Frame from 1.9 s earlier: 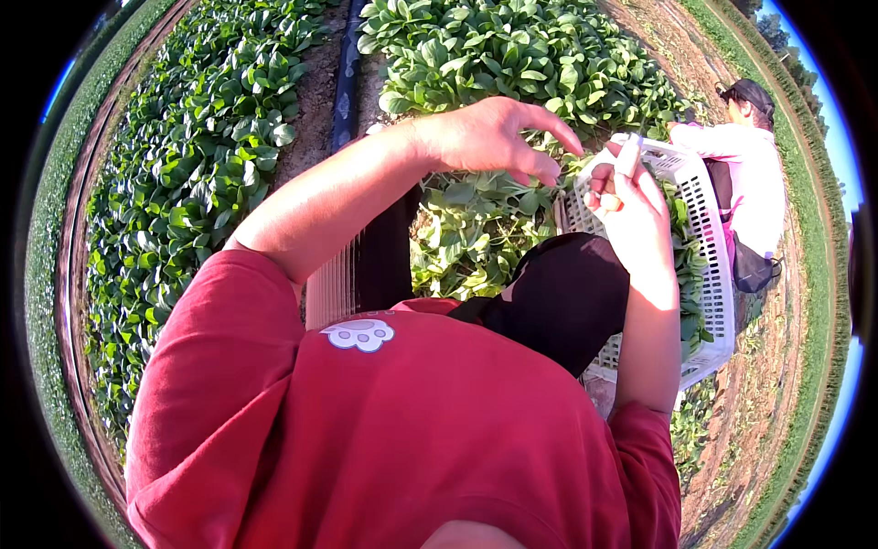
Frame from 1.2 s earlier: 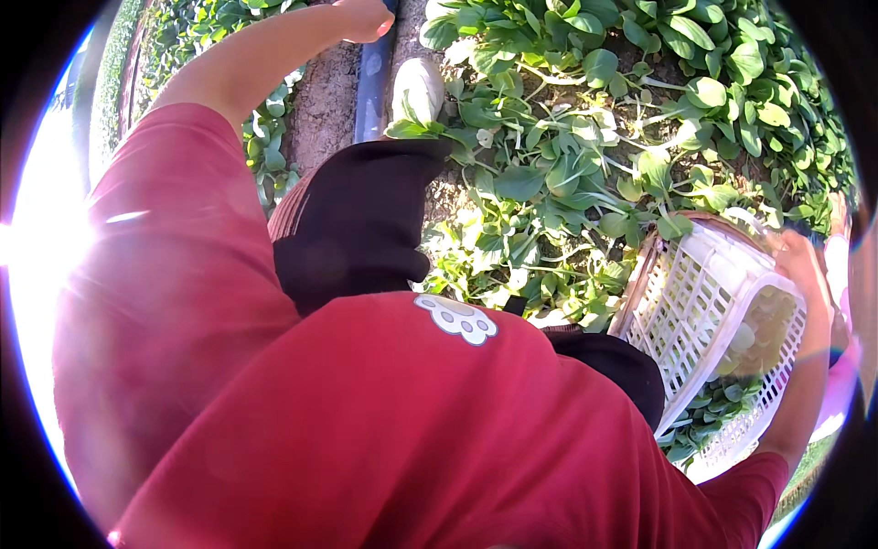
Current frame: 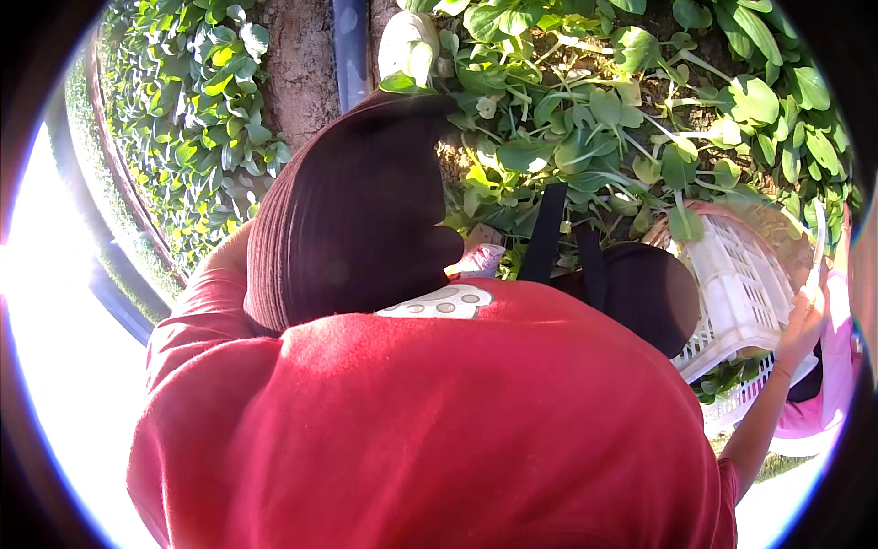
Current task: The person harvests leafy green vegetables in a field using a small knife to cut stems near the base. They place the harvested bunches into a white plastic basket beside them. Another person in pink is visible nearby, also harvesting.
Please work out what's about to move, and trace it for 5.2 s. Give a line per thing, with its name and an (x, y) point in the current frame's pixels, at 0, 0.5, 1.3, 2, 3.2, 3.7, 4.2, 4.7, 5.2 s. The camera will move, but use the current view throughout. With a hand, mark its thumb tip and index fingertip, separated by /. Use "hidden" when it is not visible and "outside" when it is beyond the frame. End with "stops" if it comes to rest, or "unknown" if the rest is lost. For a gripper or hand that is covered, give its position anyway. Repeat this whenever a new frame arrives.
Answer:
small curved knife: (819, 247) (818, 268) (802, 268) (604, 87) (588, 65) (611, 70) (679, 87) (585, 68) (576, 56)
bunch of bok choy: hidden hidden hidden outside outside (550, 8) (511, 11) (491, 18) (483, 19)
left hand: (403, 320)/(409, 317) (333, 220)/(343, 216) (545, 13)/(597, 19) outside (520, 21)/(544, 9) (537, 34)/(559, 15) (555, 49)/(569, 21) (490, 24)/(503, 19) (491, 27)/(514, 14)
right hand: (804, 295)/(808, 284) (803, 299)/(811, 291) (783, 297)/(795, 291) (598, 117)/(606, 116) (578, 82)/(583, 83) (598, 97)/(596, 96) (609, 87)/(620, 80) (579, 81)/(583, 90) (575, 74)/(582, 82)

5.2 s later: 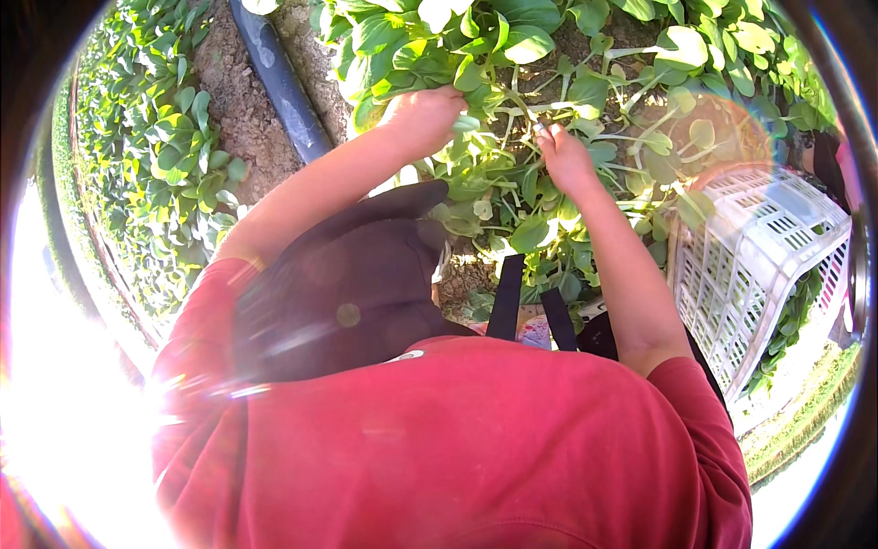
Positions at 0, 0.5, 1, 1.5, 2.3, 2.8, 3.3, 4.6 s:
small curved knife: (530, 118) (554, 110) (626, 101) (621, 109) (528, 75) (523, 81) (508, 74) (626, 57)
bunch of bok choy: (439, 129) (436, 121) (444, 138) (491, 147) (438, 58) (427, 65) (418, 81) (410, 84)
left hand: (449, 133)/(462, 110) (465, 133)/(469, 123) (488, 144)/(492, 140) (490, 159)/(492, 143) (434, 62)/(442, 45) (441, 72)/(445, 47) (440, 88)/(441, 64) (450, 76)/(458, 55)
right hand: (538, 135)/(547, 138) (548, 135)/(554, 138) (572, 142)/(576, 124) (571, 128)/(571, 116) (530, 92)/(537, 94) (526, 94)/(533, 100) (510, 87)/(515, 96) (578, 102)/(596, 68)

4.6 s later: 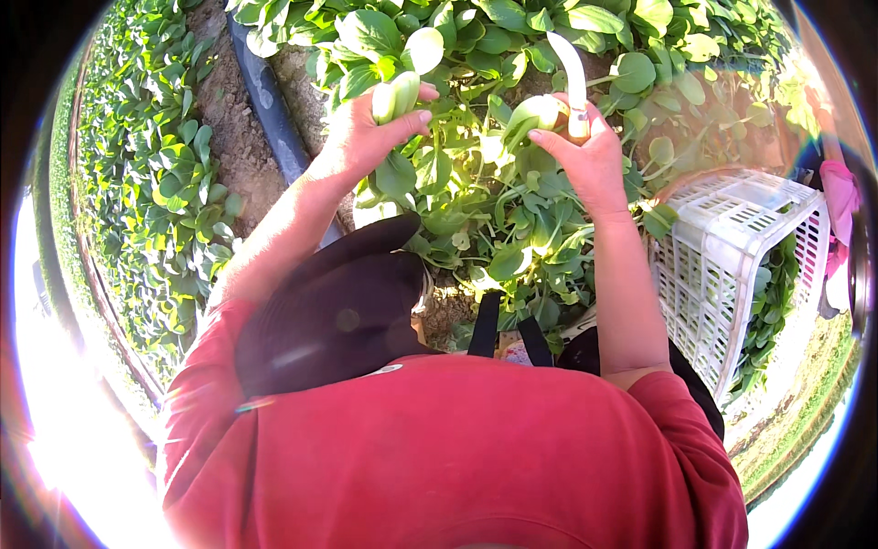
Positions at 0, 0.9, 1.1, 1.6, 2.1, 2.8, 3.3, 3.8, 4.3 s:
small curved knife: (575, 86) (519, 141) (483, 138) (499, 119) (474, 134) (471, 130) (473, 128) (466, 132) (459, 143)
bunch of bok choy: (392, 124) (439, 214) (446, 203) (405, 149) (385, 131) (388, 133) (385, 137) (386, 140) (381, 147)
left hand: (425, 116)/(432, 98) (421, 223)/(439, 208) (417, 205)/(430, 192) (389, 150)/(399, 138) (380, 140)/(389, 119) (383, 139)/(389, 123) (384, 145)/(388, 129) (385, 148)/(389, 132) (386, 154)/(388, 137)
right hand: (535, 131)/(551, 100) (525, 170)/(535, 159) (501, 150)/(504, 139) (507, 148)/(509, 140) (477, 144)/(481, 150) (478, 145)/(482, 155) (478, 145)/(479, 152) (471, 147)/(473, 153) (463, 153)/(470, 151)

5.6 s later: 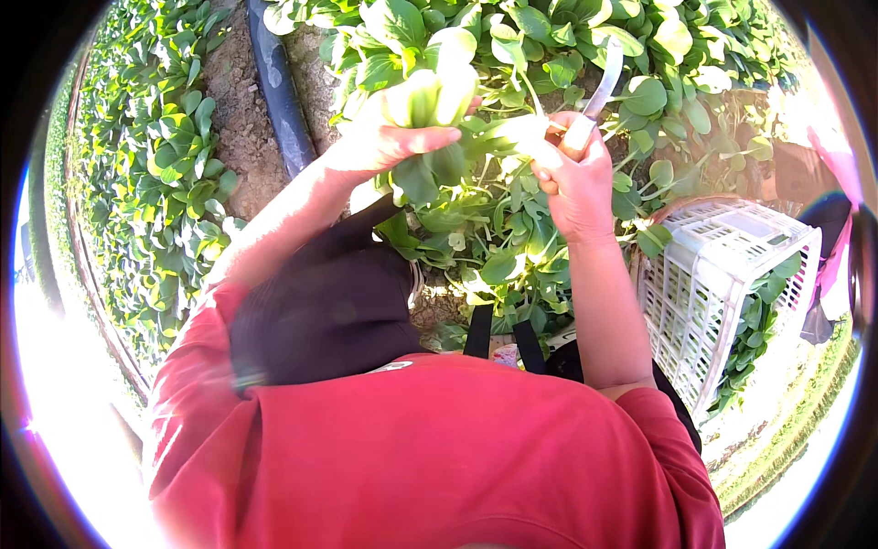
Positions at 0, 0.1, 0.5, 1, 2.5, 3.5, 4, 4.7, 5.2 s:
small curved knife: (598, 99) (587, 103) (581, 99) (555, 114) (472, 140) (469, 139) (468, 142) (572, 111) (547, 107)
bunch of bok choy: (425, 126) (453, 149) (447, 161) (432, 170) (390, 152) (388, 164) (384, 162) (406, 167) (438, 165)
left hand: (453, 137)/(465, 99) (481, 158)/(489, 114) (482, 167)/(488, 141) (463, 147)/(483, 138) (379, 159)/(393, 141) (384, 180)/(395, 151) (380, 179)/(392, 150) (420, 183)/(437, 137) (459, 159)/(471, 131)
right hand: (537, 140)/(554, 124) (523, 142)/(539, 127) (531, 127)/(535, 118) (545, 145)/(561, 126) (474, 153)/(483, 148) (467, 146)/(473, 145) (464, 150)/(471, 152) (513, 148)/(517, 121) (492, 142)/(495, 128)

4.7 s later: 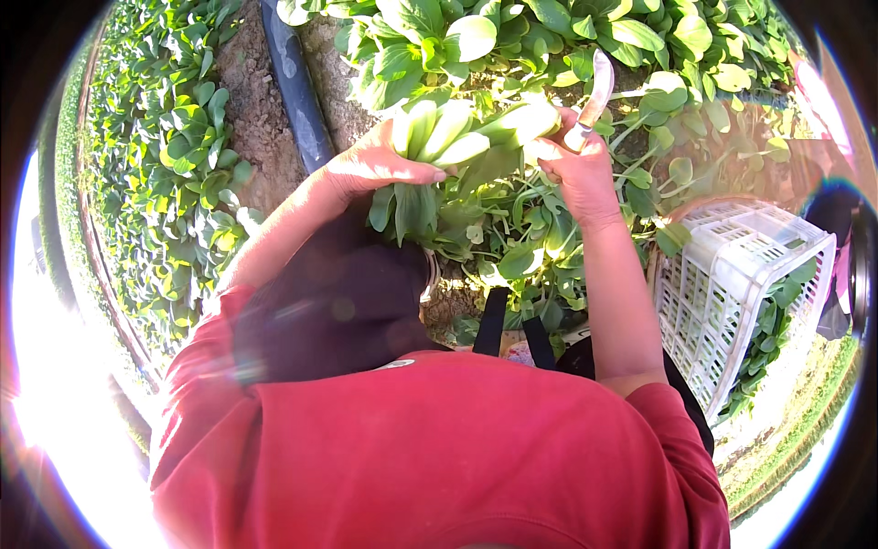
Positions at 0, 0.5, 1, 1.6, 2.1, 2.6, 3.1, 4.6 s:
small curved knife: (594, 104) (569, 99) (554, 121) (520, 60) (486, 85) (469, 89) (545, 66) (477, 73)
bunch of bok choy: (425, 158) (458, 156) (453, 150) (412, 84) (393, 103) (395, 109) (411, 133) (411, 85)
left hand: (440, 174)/(456, 127) (480, 150)/(492, 122) (474, 156)/(496, 127) (385, 99)/(396, 77) (379, 118)/(390, 91) (386, 124)/(393, 98) (406, 171)/(423, 110) (388, 91)/(402, 70)
right hand: (534, 140)/(538, 113) (513, 133)/(516, 120) (524, 150)/(526, 140) (522, 82)/(520, 82) (492, 96)/(498, 90) (476, 100)/(485, 99) (519, 103)/(519, 90) (481, 91)/(490, 90)

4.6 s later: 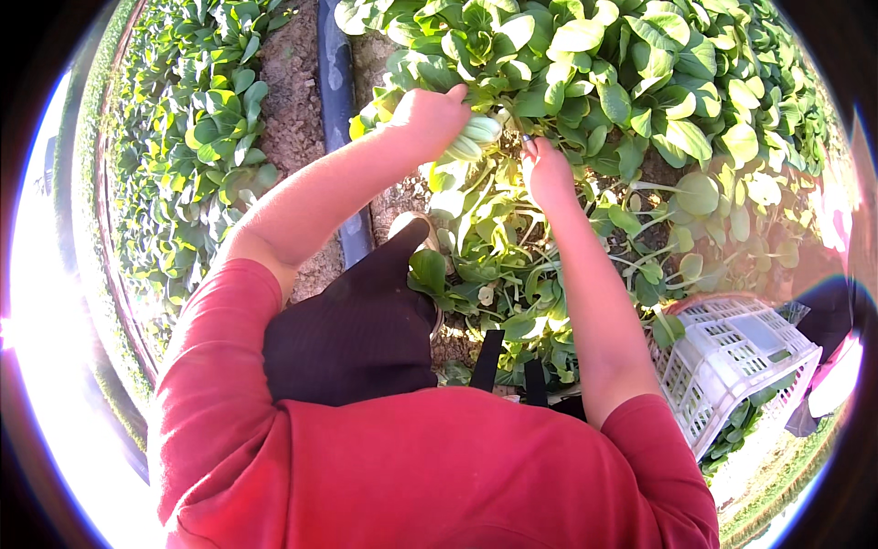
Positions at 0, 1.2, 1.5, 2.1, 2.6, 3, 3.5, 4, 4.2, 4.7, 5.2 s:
small curved knife: (523, 135) (587, 148) (603, 145) (532, 147) (516, 130) (515, 125) (508, 120) (590, 145) (618, 148) (595, 171) (512, 125)
bunch of bok choy: (457, 135) (470, 209) (454, 194) (480, 143) (462, 106) (453, 104) (453, 107) (443, 177) (455, 200) (464, 216) (445, 116)
left hand: (433, 136)/(451, 116) (458, 239)/(479, 173) (471, 235)/(482, 149) (454, 155)/(483, 120) (440, 112)/(449, 87) (433, 121)/(443, 92) (432, 124)/(442, 94) (441, 203)/(452, 147) (459, 218)/(478, 169) (478, 228)/(494, 193) (425, 137)/(431, 101)
right hand: (523, 154)/(531, 154) (549, 175)/(555, 161) (567, 195)/(580, 178) (524, 172)/(526, 167) (516, 146)/(523, 152) (512, 140)/(517, 147) (502, 131)/(501, 139) (537, 176)/(542, 160) (556, 175)/(562, 158) (543, 195)/(549, 188) (518, 144)/(523, 137)

